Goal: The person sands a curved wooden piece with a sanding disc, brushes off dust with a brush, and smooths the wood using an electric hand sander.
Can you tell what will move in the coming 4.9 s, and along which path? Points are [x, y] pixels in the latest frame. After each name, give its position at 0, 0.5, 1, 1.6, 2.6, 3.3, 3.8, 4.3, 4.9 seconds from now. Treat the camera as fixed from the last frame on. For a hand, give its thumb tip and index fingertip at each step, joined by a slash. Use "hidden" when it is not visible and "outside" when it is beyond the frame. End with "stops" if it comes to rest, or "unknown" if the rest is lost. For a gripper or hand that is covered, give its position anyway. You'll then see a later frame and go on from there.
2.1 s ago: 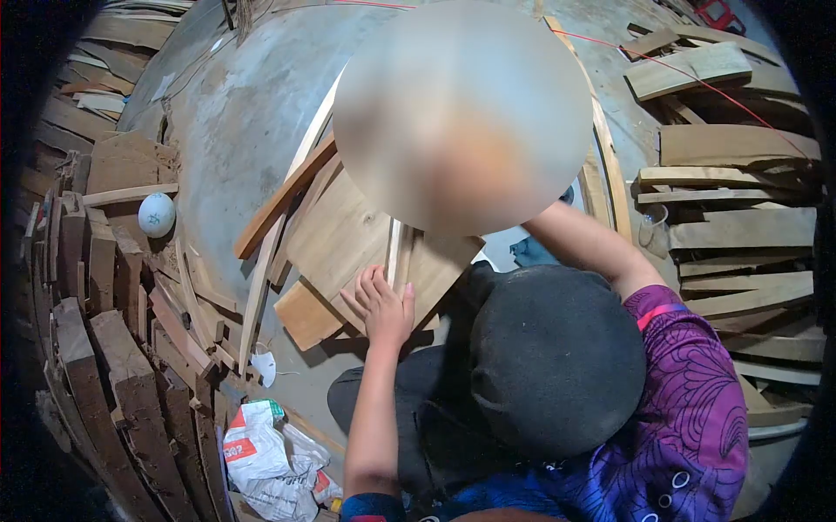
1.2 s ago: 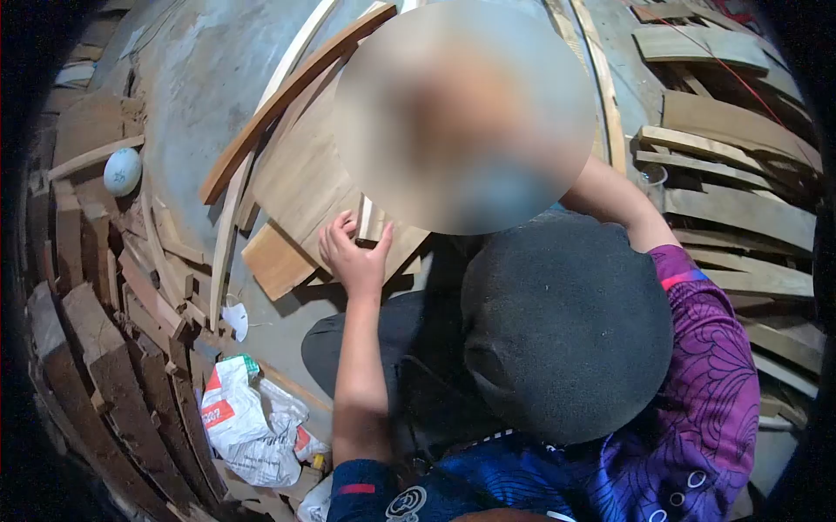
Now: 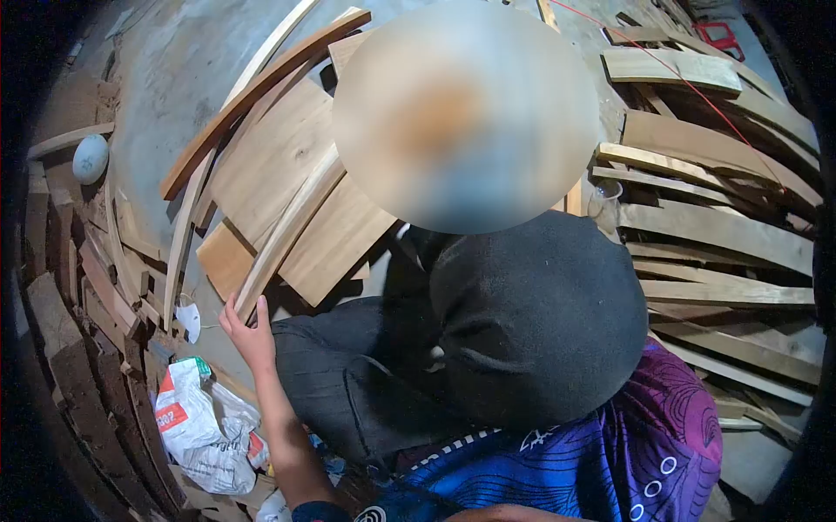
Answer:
long curved pale wooden piece: [320, 183] [342, 118] [334, 125] [334, 125] [334, 125] [286, 245] hidden hidden [336, 171]
black hand sander with orange clamps: hidden hidden hidden hidden [286, 245] [313, 235] hidden hidden [442, 68]
left hand: [259, 298]/[233, 293] [251, 296]/[225, 294] [234, 310]/[213, 309] [314, 413]/[295, 402] [266, 240]/[258, 228] [252, 264]/[256, 285] unknown
right hand: [498, 240]/[501, 214] [473, 202]/[477, 174] [521, 277]/[519, 249] [560, 66]/[538, 46] [291, 250]/[278, 201] [316, 202]/[320, 153] unknown

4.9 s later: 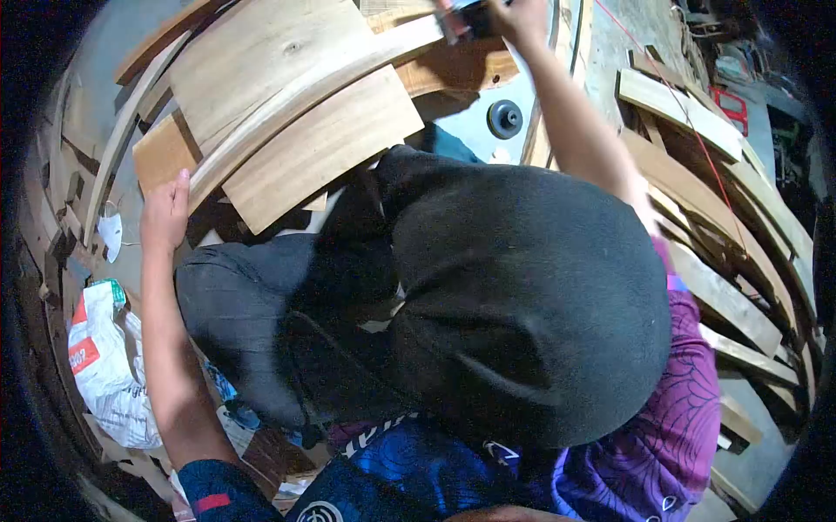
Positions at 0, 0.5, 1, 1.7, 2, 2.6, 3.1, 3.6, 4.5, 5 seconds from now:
long curved pale wooden piece: [311, 87] [306, 87] [298, 94] [309, 85] [271, 117] [266, 125] [284, 105] [324, 82] [312, 87] [307, 94]
black hand sander with orange clamps: [481, 16] [498, 11] [410, 50] [489, 26] [359, 94] [369, 91] [379, 75] [424, 44] [459, 29] [403, 60]
right hand: outside outside [416, 15]/[421, 9] outside [357, 64]/[363, 53] [350, 85]/[365, 64] [376, 47]/[393, 33] [413, 29]/[434, 18] [440, 8]/outside [385, 55]/[414, 29]

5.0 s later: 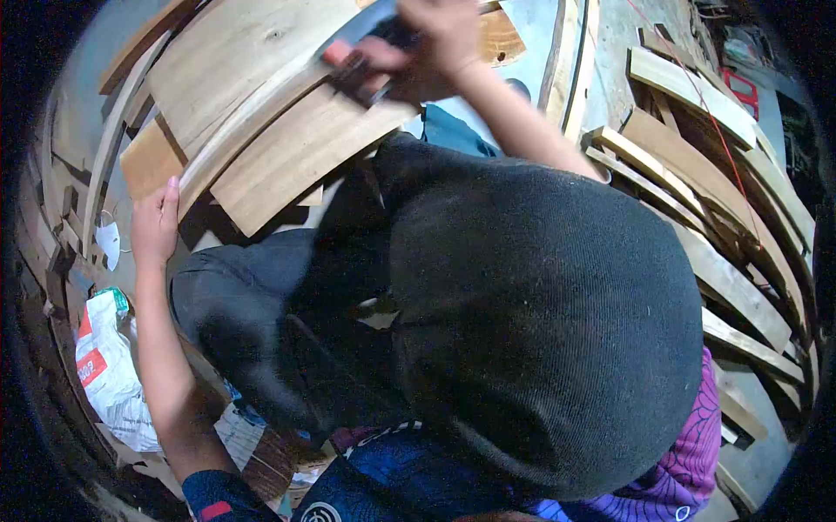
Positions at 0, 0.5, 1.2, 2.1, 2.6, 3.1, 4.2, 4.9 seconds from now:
long curved pale wooden piece: [300, 81] [281, 93] [310, 75] [315, 64] [334, 60] [330, 64] [323, 64] [322, 69]
black hand sander with orange clamps: [395, 39] [372, 64] [451, 21] [437, 20] outside outside outside [479, 0]
right hand: [374, 35]/[405, 4] [347, 55]/[378, 20] [428, 13]/outside [411, 6]/outside outside outside outside outside

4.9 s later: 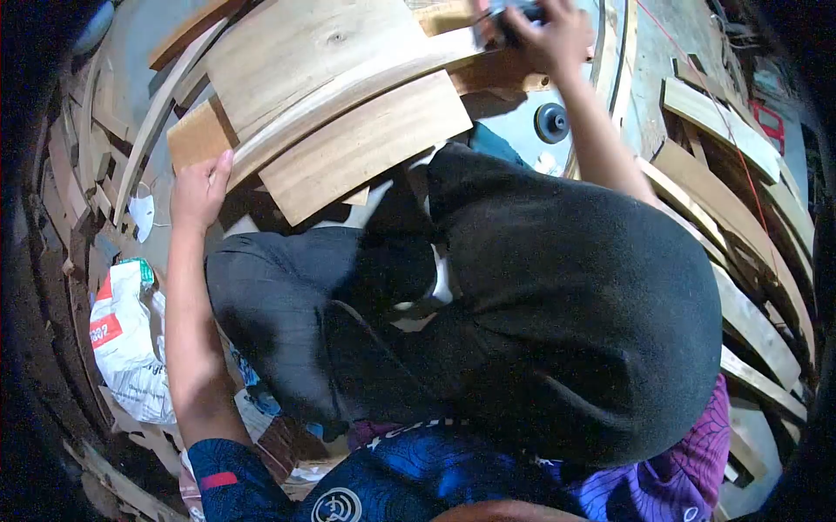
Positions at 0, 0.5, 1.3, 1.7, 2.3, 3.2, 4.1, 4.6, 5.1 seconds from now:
long curved pale wooden piece: [379, 76] [382, 73] [304, 122] [373, 82] [369, 86] [352, 90] [370, 83] [378, 74] [379, 77]
black hand sander with orange clamps: [529, 26] [553, 18] [392, 92] [525, 29] [514, 28] [428, 56] [471, 45] [531, 35] [503, 44]
left hand: [230, 152]/[221, 171] [236, 157]/[224, 176] [237, 153]/[225, 174] [237, 147]/[228, 168] [236, 143]/[230, 160] stops
right hand: [510, 13]/[539, 14] [522, 9]/[552, 10] [409, 72]/[393, 56] [506, 11]/[529, 8] [498, 8]/[519, 5] [428, 41]/[440, 26] [467, 11]/[479, 16] outside/[534, 7] outside/[562, 0]

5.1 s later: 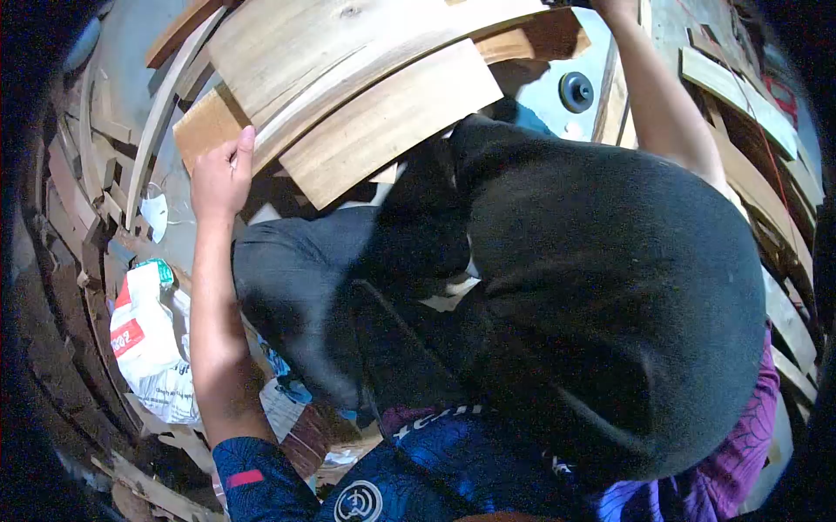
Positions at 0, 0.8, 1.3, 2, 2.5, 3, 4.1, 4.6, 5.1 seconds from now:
long curved pale wooden piece: [398, 50] [381, 58] [388, 25] [387, 66] [427, 55] [429, 52] [410, 60] [417, 54] [443, 46]
black hand sander with orange clamps: [529, 12] [476, 35] outside [470, 19] [562, 16] [563, 16] [540, 7] [525, 8] [342, 76]
left hand: [252, 131]/[244, 145] [251, 128]/[244, 148] [263, 142]/[257, 161] [259, 129]/[247, 152] [262, 126]/[244, 149] [260, 129]/[245, 154] [250, 120]/[252, 146] [241, 116]/[235, 112] [361, 87]/[302, 69]
right hand: outside [462, 21]/outside outside [437, 15]/outside outside outside outside outside outside

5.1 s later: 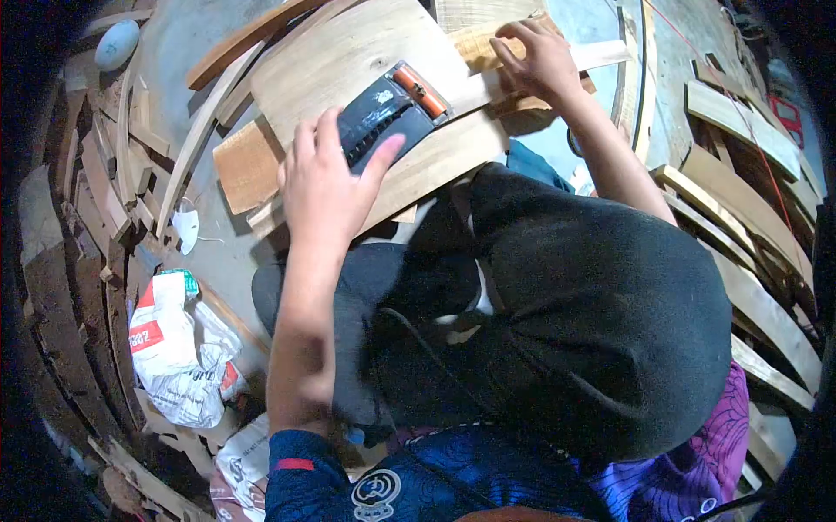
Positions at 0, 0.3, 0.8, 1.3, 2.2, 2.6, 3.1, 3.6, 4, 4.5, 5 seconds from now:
long curved pale wooden piece: [460, 99] [422, 112] [409, 115] [418, 111] [457, 101] [412, 117] [463, 99] [294, 175] [448, 99] [430, 106] [501, 74]
black hand sander with orange clamps: [372, 128] [335, 164] [325, 169] [340, 161] [375, 140] [275, 201] [386, 142] [429, 133] [375, 144] [310, 149] [352, 131]
left hand: [388, 140]/[338, 118] [343, 157]/[312, 170] [338, 163]/[308, 163] [363, 156]/[331, 154] [402, 117]/[360, 129] [295, 178]/[273, 186] [408, 131]/[370, 125] [457, 118]/[413, 112] [401, 133]/[359, 140] [331, 123]/[297, 145] [347, 154]/[310, 117]
right hand: [497, 41]/[503, 32] [510, 52]/[520, 57] [513, 57]/[531, 80] [521, 55]/[534, 73] [511, 56]/[524, 70] [515, 60]/[529, 76] [523, 58]/[536, 77] [526, 63]/[538, 83] [521, 59]/[536, 73] [520, 56]/[530, 69] [369, 172]/[337, 132]

